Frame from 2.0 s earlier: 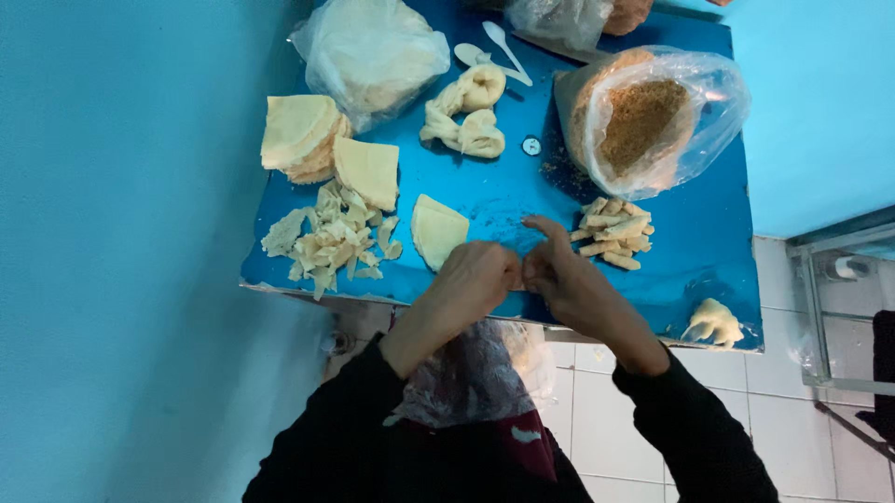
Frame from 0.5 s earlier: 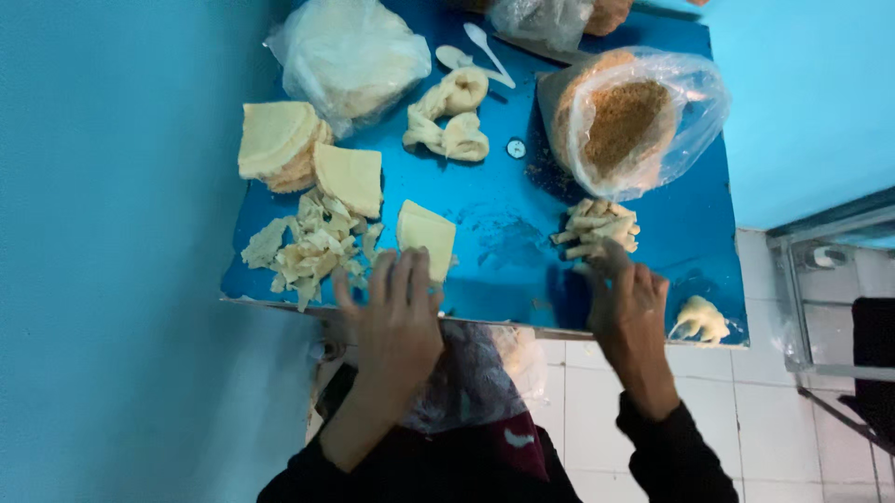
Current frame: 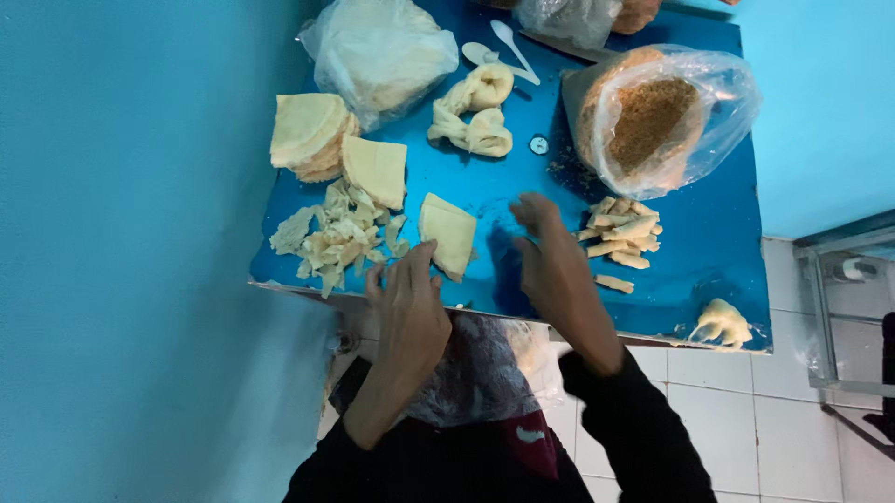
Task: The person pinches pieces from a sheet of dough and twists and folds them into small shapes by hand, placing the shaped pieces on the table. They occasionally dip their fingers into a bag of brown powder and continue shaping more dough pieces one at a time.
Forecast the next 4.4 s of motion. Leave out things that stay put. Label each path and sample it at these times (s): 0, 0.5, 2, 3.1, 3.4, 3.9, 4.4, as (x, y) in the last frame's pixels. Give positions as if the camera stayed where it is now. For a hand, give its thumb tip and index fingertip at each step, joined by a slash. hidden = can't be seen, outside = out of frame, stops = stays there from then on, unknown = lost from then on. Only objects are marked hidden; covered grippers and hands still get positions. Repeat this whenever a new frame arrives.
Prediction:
small stack of wedge-shaped dough sheets: (447, 233) (446, 230) (527, 222) (472, 249) (488, 253) (427, 233) (413, 235)
thin dough wrapper: hidden hidden hidden hidden hidden (565, 246) (521, 275)
left hand: (437, 278)/(432, 241) (427, 265)/(417, 233) (442, 243)/(448, 224) (444, 259)/(436, 234) (478, 258)/(459, 216) (433, 238)/(408, 204) (504, 274)/(506, 246)
right hand: (517, 240)/(526, 198) (453, 239)/(453, 164) (535, 222)/(555, 157) (486, 260)/(490, 216) (505, 242)/(511, 212) (587, 244)/(596, 211) (539, 264)/(558, 232)

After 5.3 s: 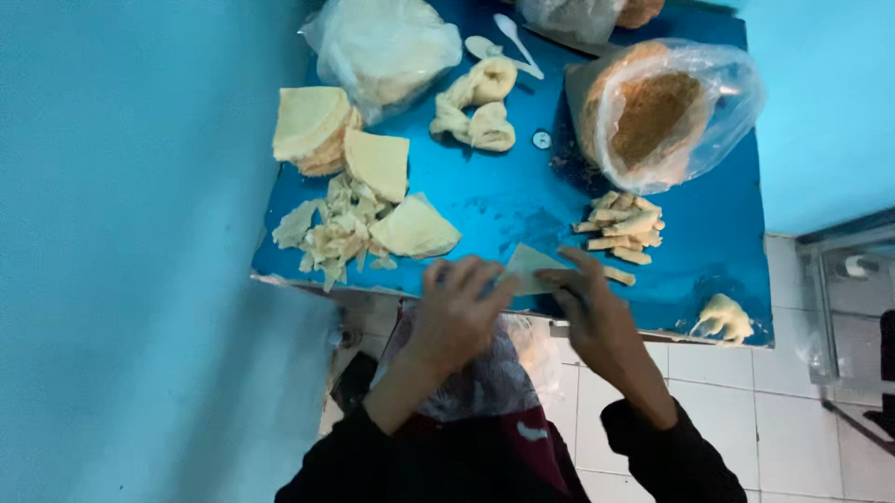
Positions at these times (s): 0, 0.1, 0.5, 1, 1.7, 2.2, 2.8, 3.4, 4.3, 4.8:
left hand: (489, 298)/(506, 277) (510, 308)/(520, 294) (515, 318)/(515, 294) (504, 319)/(510, 294) (513, 315)/(524, 295) (515, 317)/(525, 295) (516, 318)/(527, 295) (513, 315)/(524, 293) (504, 287)/(488, 274) (502, 287)/(491, 284)
right hand: (560, 297)/(565, 256) (582, 295)/(586, 249) (593, 311)/(566, 272) (722, 386)/(706, 319) (563, 288)/(526, 252) (570, 273)/(543, 258) (564, 276)/(536, 238) (664, 166)/(650, 144) (649, 135)/(684, 104) (537, 288)/(538, 264)

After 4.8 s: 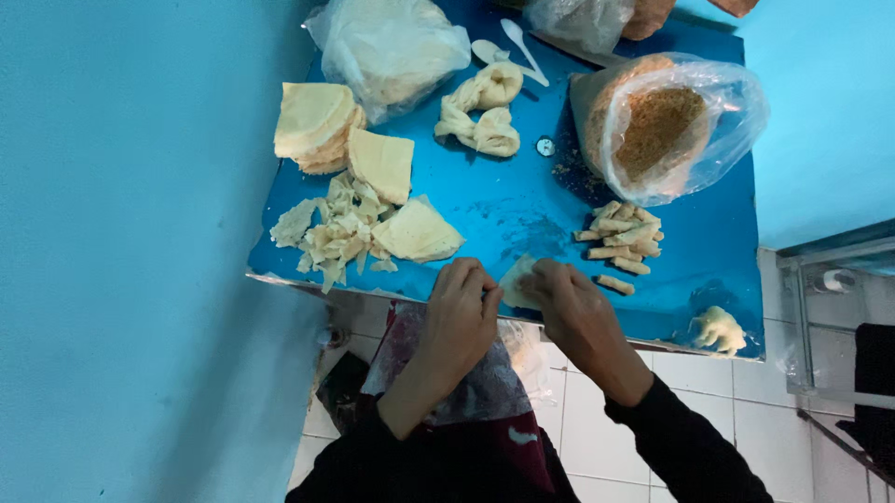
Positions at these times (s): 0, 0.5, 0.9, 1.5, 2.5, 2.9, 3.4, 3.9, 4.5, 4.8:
left hand: (499, 293)/(488, 289) (505, 289)/(496, 287) (502, 291)/(501, 286) (502, 308)/(516, 289) (510, 309)/(523, 294) (514, 286)/(520, 278) (510, 299)/(516, 289) (508, 280)/(510, 268) (507, 323)/(506, 289) (527, 294)/(503, 237)
right hand: (534, 295)/(536, 271) (552, 295)/(546, 258) (548, 292)/(538, 250) (575, 295)/(575, 248) (548, 293)/(552, 249) (536, 289)/(537, 236) (541, 296)/(543, 255) (546, 285)/(541, 234) (553, 310)/(544, 276) (552, 307)/(536, 251)

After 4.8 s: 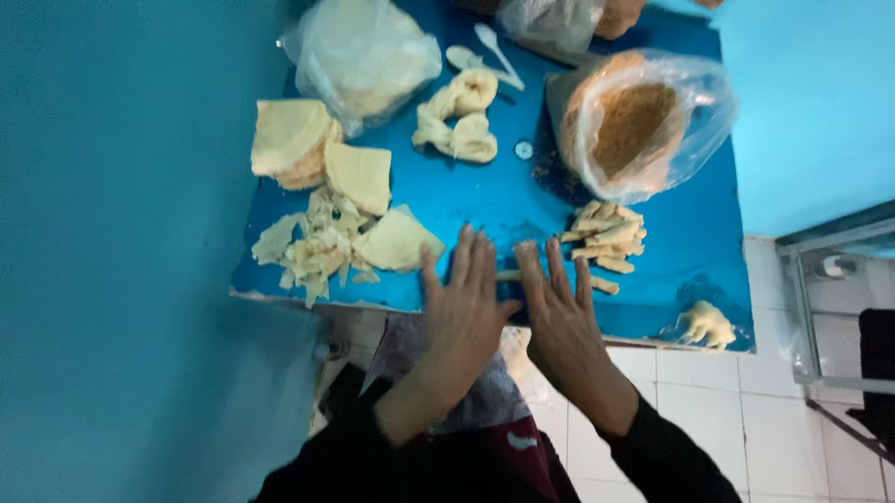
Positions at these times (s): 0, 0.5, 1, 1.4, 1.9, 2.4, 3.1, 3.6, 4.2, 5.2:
thin dough wrapper: (509, 277) (549, 274) (593, 270) stops
thin dough wrapper: hidden hidden hidden (420, 224) (509, 272) (512, 286) (506, 300) (521, 309) (520, 294) (514, 300)
left hand: (517, 298)/(490, 242) (397, 255)/(387, 243) (410, 273)/(409, 261) (411, 284)/(416, 252) (448, 297)/(459, 270) (504, 318)/(498, 305) (497, 285)/(497, 288) (504, 299)/(495, 283) (514, 292)/(506, 271) (468, 328)/(489, 309)
right hand: (543, 310)/(523, 255) (592, 263)/(587, 229) (412, 239)/(412, 190) (428, 220)/(429, 177) (525, 297)/(523, 259) (560, 301)/(555, 262) (548, 312)/(578, 263) (535, 300)/(546, 252) (540, 292)/(565, 242) (709, 380)/(684, 346)

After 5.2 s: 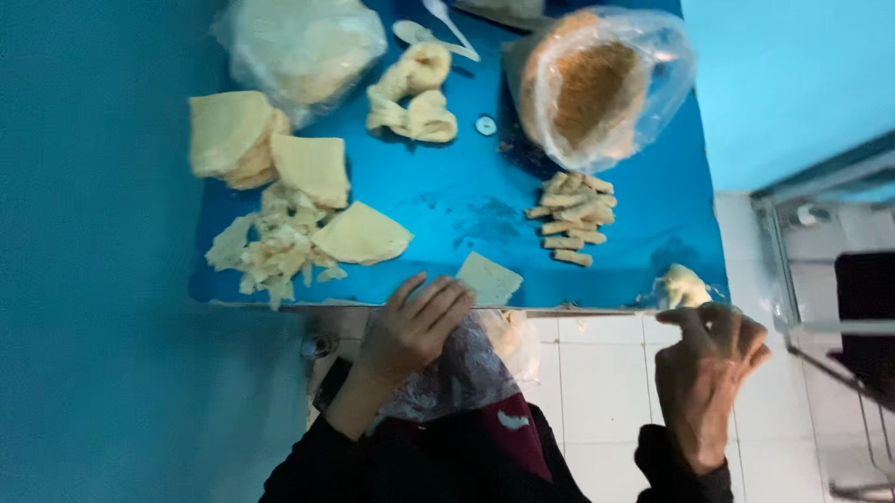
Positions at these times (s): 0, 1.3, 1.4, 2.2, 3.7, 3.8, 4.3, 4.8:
left hand: (450, 313)/(469, 291) (465, 312)/(480, 290) (464, 313)/(479, 291) (464, 307)/(475, 293) (468, 288)/(458, 289) (472, 287)/(462, 288) (470, 305)/(485, 283) (479, 298)/(487, 279)
right hand: (691, 339)/(665, 308) (538, 263)/(512, 250) (547, 247)/(521, 238) (566, 112)/(572, 58) (533, 284)/(528, 253) (533, 279)/(529, 246) (529, 286)/(524, 242) (508, 303)/(496, 253)

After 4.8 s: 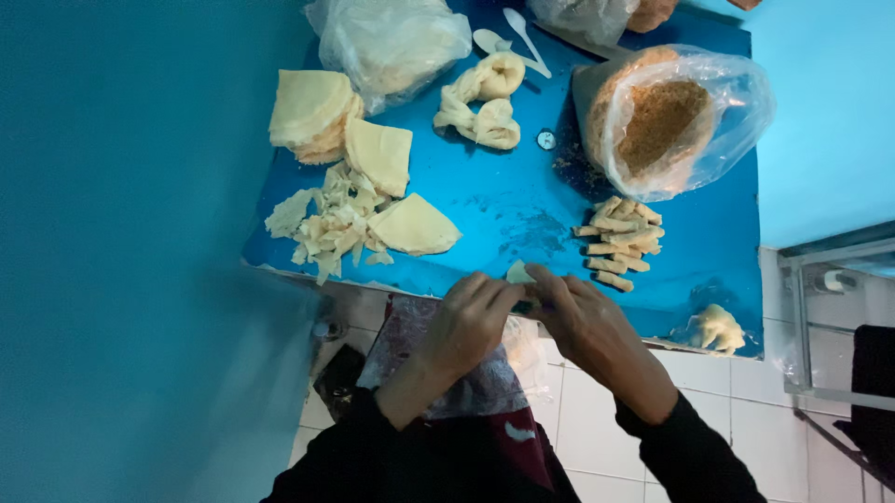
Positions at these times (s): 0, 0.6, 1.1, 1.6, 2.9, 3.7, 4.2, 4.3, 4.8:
thin dough wrapper: (522, 281) (521, 276) (520, 270) (520, 285) (583, 267) stops
thin dough wrapper: hidden hidden hidden hidden hidden (438, 217) (505, 266) (512, 264) (513, 273)
left hand: (505, 307)/(516, 290) (507, 306)/(510, 296) (503, 294)/(511, 271) (500, 319)/(503, 296) (420, 273)/(409, 234) (419, 276)/(432, 227) (501, 273)/(497, 237) (515, 284)/(507, 240) (518, 296)/(508, 248)
right hand: (533, 317)/(531, 266) (535, 301)/(535, 260) (538, 289)/(531, 245) (537, 297)/(537, 266) (480, 249)/(480, 219) (449, 201)/(457, 162) (522, 265)/(548, 221) (532, 268)/(558, 226) (533, 281)/(560, 247)

